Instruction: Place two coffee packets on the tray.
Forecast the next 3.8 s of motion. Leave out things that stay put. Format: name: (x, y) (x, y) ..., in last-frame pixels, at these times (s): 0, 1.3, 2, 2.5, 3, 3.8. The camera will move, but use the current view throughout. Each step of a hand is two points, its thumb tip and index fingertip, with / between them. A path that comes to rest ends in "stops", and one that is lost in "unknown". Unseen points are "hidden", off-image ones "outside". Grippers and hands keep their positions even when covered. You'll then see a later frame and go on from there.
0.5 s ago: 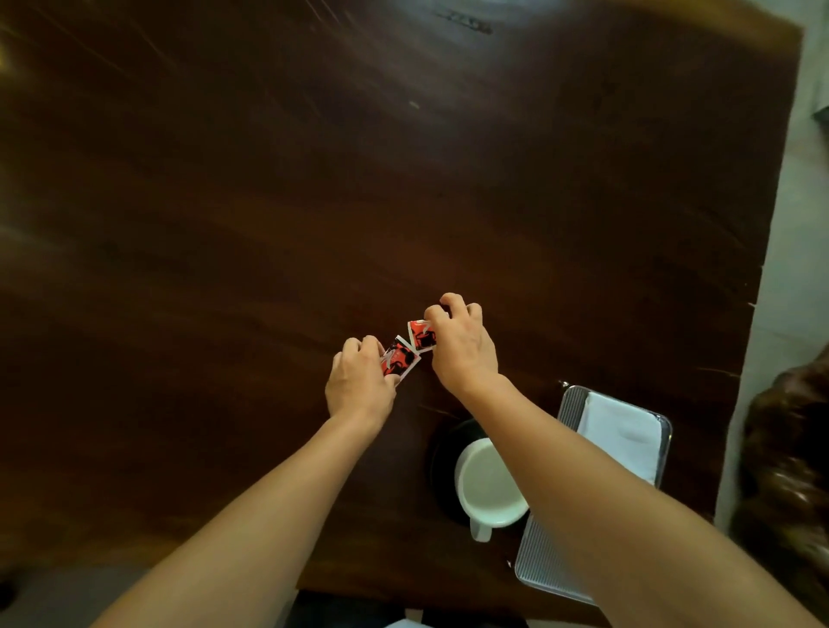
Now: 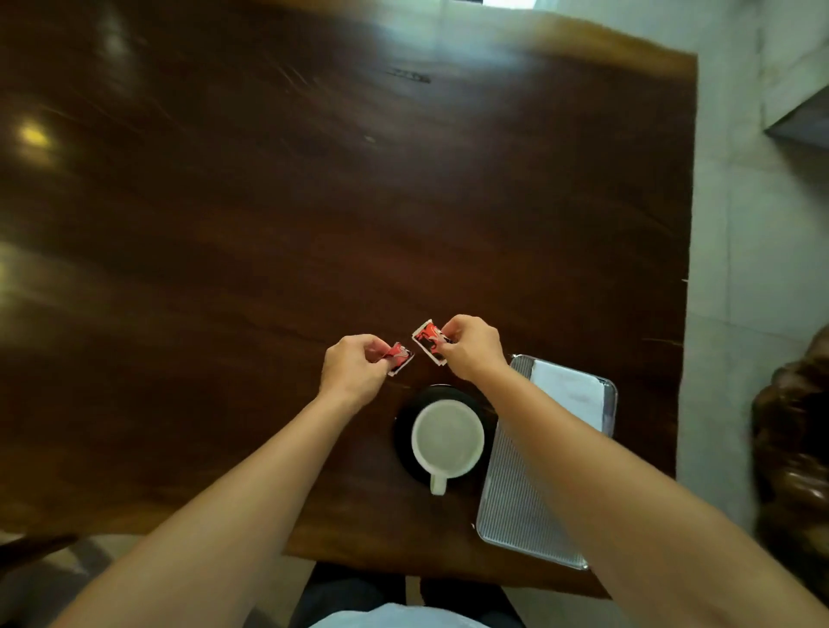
red and black coffee packet: (396, 359) (624, 562) (554, 526) (532, 480) (528, 473) (531, 482)
red and black coffee packet: (434, 342) (636, 562) (610, 532) (581, 498) (577, 494) (567, 492)
left hand: (406, 351)/(395, 355) (647, 572)/(642, 549) (566, 543)/(564, 526) (534, 500)/(531, 482) (519, 483)/(516, 465) (529, 502)/(530, 467)
right hand: (439, 343)/(440, 335) (648, 553)/(625, 543) (614, 531)/(615, 528) (581, 514)/(586, 488) (580, 499)/(592, 487) (572, 502)/(569, 480)

